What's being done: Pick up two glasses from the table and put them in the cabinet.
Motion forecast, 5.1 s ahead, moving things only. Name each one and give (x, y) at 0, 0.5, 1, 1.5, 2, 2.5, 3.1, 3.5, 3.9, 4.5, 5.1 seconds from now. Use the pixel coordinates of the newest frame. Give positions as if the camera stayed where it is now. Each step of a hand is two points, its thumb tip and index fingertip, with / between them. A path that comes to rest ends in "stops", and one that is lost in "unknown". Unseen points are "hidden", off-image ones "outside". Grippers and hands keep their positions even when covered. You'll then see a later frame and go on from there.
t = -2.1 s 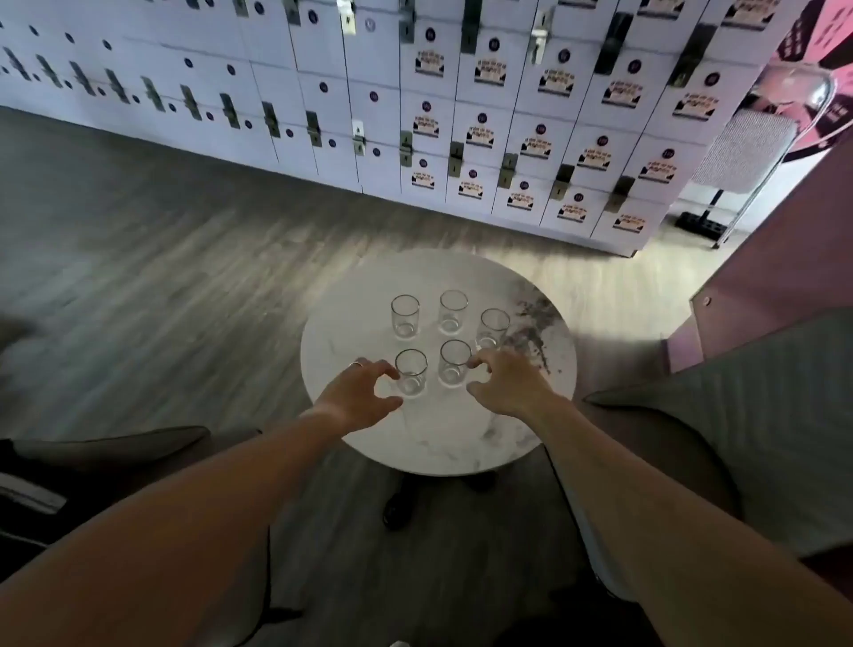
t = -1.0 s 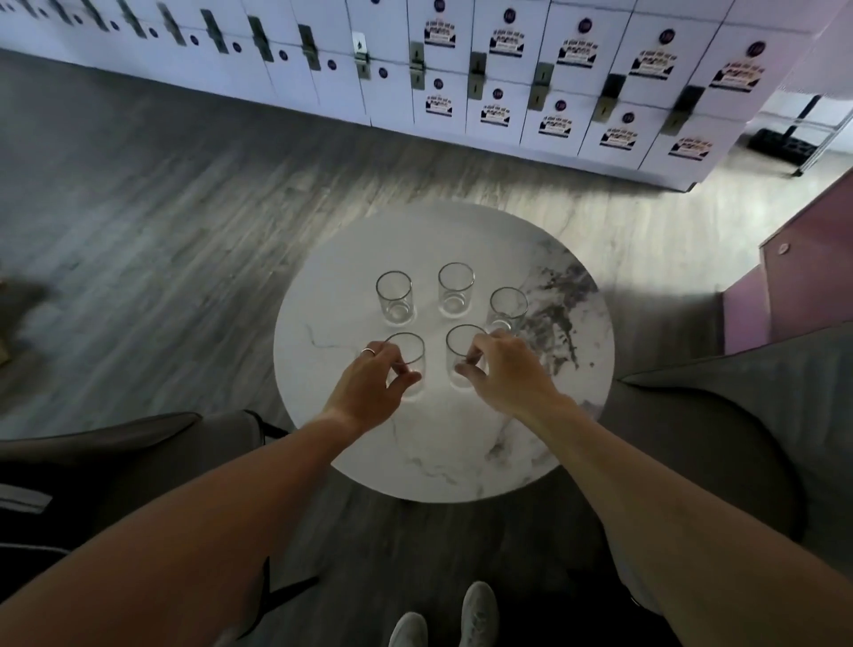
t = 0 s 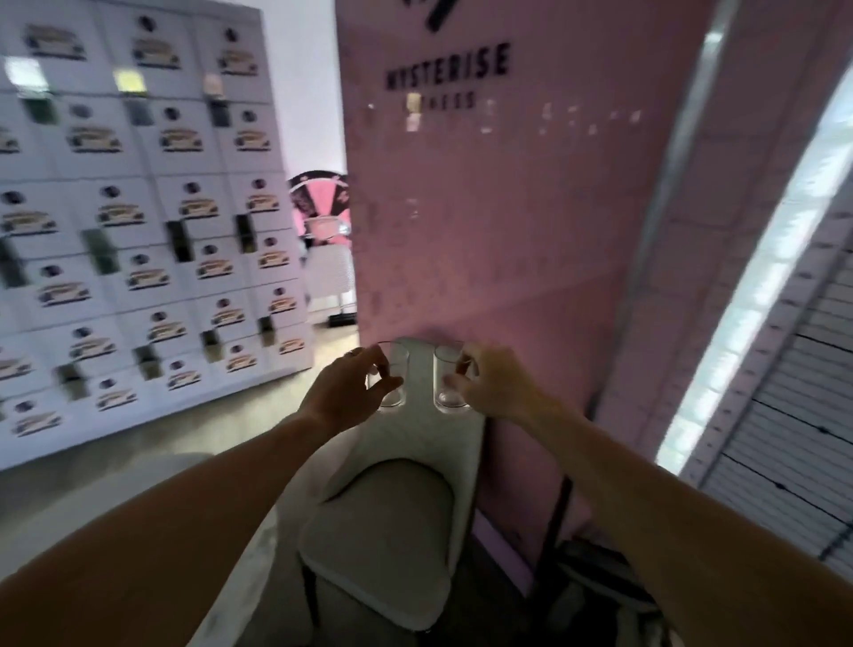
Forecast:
clear drinking glass: (389, 376) outside outside hidden hidden hidden hidden outside outside outside outside
clear drinking glass: (452, 379) outside hidden hidden hidden hidden hidden hidden hidden outside outside
left hand: (408, 378)/(394, 375) outside outside unknown
right hand: (457, 379)/(467, 375) outside unknown

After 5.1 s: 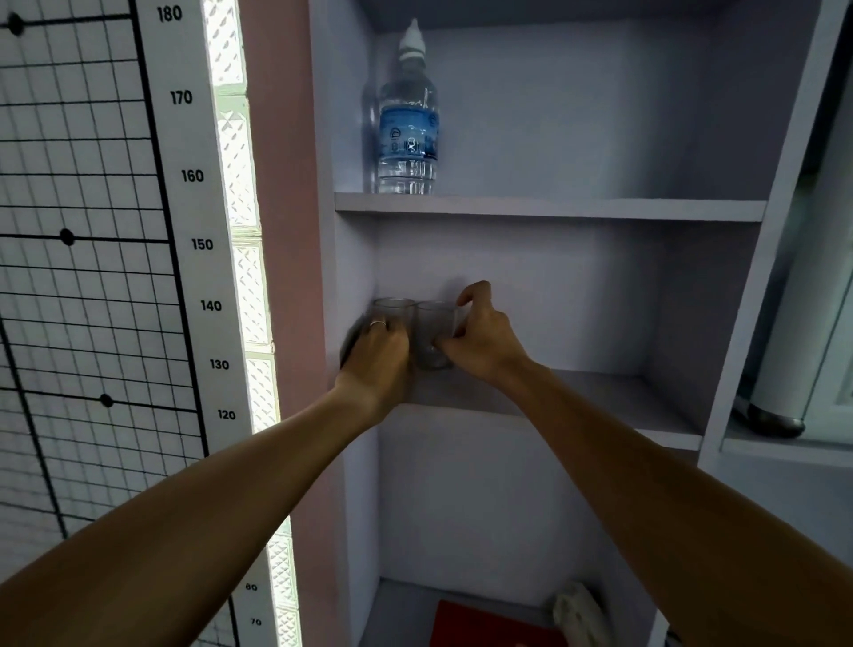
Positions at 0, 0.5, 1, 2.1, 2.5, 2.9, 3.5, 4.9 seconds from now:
clear drinking glass: (392, 324) (378, 336) stops
left hand: (403, 352)/(397, 335) (256, 405)/(264, 391) unknown
right hand: (443, 340)/(458, 306) (291, 383)/(306, 389) unknown

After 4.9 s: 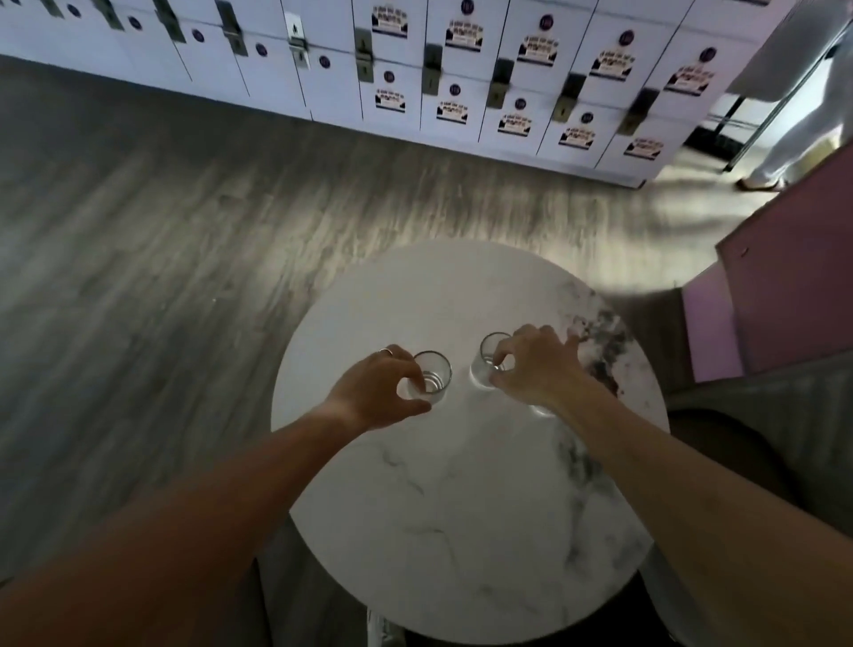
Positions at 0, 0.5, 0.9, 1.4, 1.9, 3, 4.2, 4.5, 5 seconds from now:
clear drinking glass: (429, 376) (443, 323) (695, 185) hidden hidden hidden hidden hidden hidden
clear drinking glass: (492, 362) (524, 320) (816, 264) hidden hidden hidden hidden hidden hidden
left hand: (430, 409)/(423, 393) (452, 342)/(433, 337) (687, 217)/(658, 204) unknown
right hand: (485, 369)/(496, 371) (504, 327)/(525, 332) (776, 263)/(797, 280) unknown

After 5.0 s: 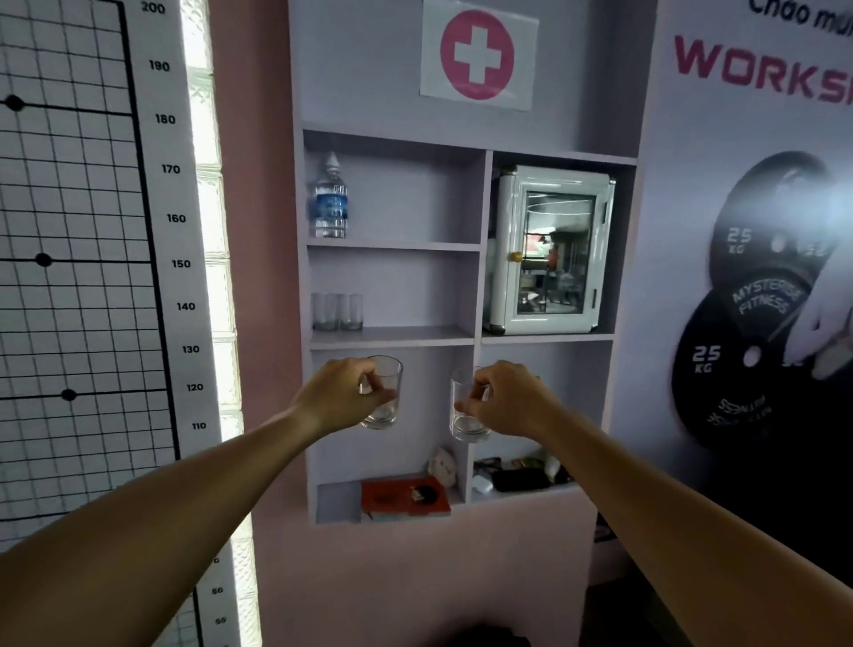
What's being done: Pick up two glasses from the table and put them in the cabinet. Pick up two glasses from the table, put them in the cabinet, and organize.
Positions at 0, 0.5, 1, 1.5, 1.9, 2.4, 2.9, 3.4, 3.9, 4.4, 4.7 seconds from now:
clear drinking glass: (380, 392) (396, 347) (374, 319) (360, 315) (352, 314) (342, 310) (337, 310) (335, 312) (333, 305) hidden hidden
clear drinking glass: (469, 406) (466, 348) (424, 321) (390, 316) (383, 317) (370, 313) (358, 312) (357, 312) (358, 310) hidden hidden
left hand: (395, 390)/(380, 395) (399, 348)/(388, 352) (378, 321)/(368, 326) (366, 315)/(355, 317) (359, 314)/(344, 308) (341, 317)/(330, 299) (326, 316)/(322, 302) (328, 322)/(322, 319) (263, 349)/(252, 354) outside unknown
right hand: (454, 402)/(472, 406) (453, 351)/(465, 355) (412, 325)/(422, 327) (382, 316)/(392, 320) (374, 314)/(377, 306) (363, 313)/(367, 293) (352, 315)/(360, 293) (354, 317)/(363, 295) (306, 339)/(313, 336) (54, 463)/(57, 452) outside

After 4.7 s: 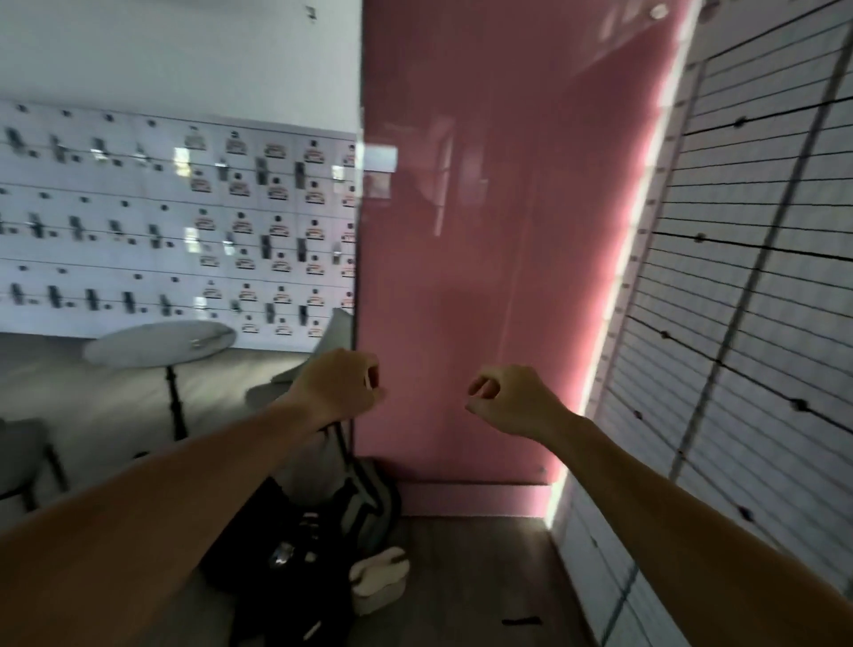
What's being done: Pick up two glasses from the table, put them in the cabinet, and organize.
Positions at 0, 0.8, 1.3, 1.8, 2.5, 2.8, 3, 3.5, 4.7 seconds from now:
clear drinking glass: hidden hidden hidden hidden (200, 331) (200, 331) (200, 331) (200, 331) (219, 290)
left hand: (386, 390)/(370, 386) (119, 343)/(108, 344) (68, 317)/(58, 319) (36, 293)/(27, 294) (114, 268)/(109, 268) (138, 270)/(134, 270) (151, 280)/(149, 279) (177, 312)/(179, 312) (214, 294)/(224, 288)
right hand: (470, 403)/(471, 400) (177, 332)/(180, 328) (122, 314)/(124, 310) (86, 286)/(89, 285) (143, 262)/(145, 260) (159, 264)/(161, 261) (170, 273)/(172, 272) (189, 302)/(191, 303) (217, 283)/(223, 284)

